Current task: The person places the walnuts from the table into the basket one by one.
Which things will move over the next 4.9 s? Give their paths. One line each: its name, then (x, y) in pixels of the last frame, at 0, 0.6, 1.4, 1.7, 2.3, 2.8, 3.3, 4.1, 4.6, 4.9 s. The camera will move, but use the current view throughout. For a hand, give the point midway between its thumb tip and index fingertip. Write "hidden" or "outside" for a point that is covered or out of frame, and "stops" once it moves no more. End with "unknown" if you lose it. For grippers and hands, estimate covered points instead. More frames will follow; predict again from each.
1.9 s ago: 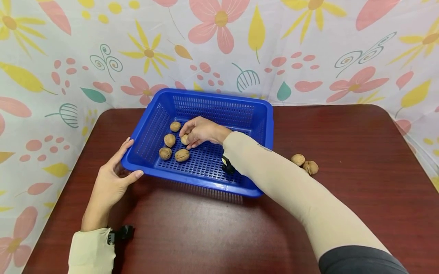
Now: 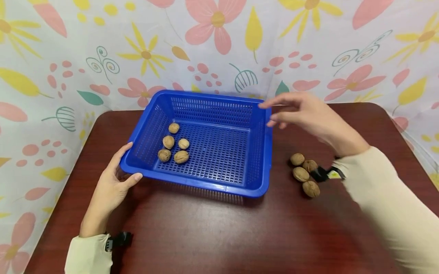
brown wrinkled walnut: (310, 165) (310, 165) (310, 166) (314, 161) (296, 127) (222, 104) (184, 110) (188, 128) stops
right hand: (272, 113) (320, 159) (317, 164) (321, 160) (302, 125) (228, 102) (190, 106) (192, 126) stops

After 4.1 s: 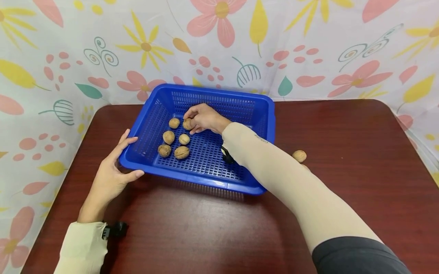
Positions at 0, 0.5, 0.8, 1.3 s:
right hand: (193, 122) (194, 122) (193, 122) (197, 108)

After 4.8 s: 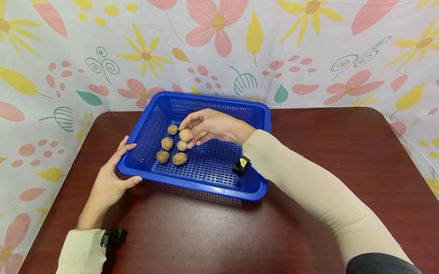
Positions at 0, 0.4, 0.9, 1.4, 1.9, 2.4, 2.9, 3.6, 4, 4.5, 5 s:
round tan walnut: (186, 135) (188, 150) (194, 158) (198, 161) stops
oval tan walnut: (310, 192) (310, 192) (310, 192) (310, 192) (310, 192) (310, 192) (310, 192) (311, 192) (305, 164) (220, 105) (195, 109)
right hand: (191, 132) (193, 147) (200, 156) (202, 159) (214, 139) (303, 156) (320, 190) (318, 188) (312, 162) (227, 103) (201, 107)

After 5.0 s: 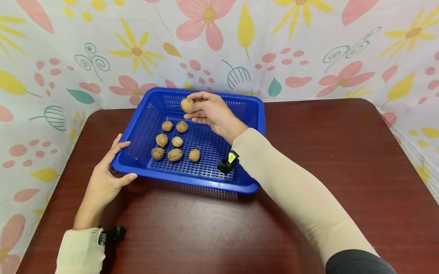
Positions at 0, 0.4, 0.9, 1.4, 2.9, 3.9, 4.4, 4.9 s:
oval tan walnut: (188, 105) (192, 126) (194, 139) stops
oval tan walnut: (293, 170) (293, 170) (293, 170) (293, 170) (293, 170) (276, 128) (193, 91) (191, 101)
right hand: (194, 103) (196, 124) (202, 134) (203, 135) (303, 163) (279, 127) (201, 90) (197, 99)

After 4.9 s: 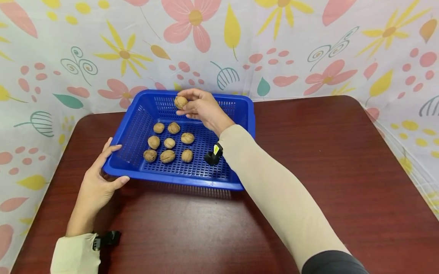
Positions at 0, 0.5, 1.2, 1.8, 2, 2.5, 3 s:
oval tan walnut: (181, 102) (187, 118) (191, 126) stops
right hand: (187, 100) (192, 116) (196, 124) stops

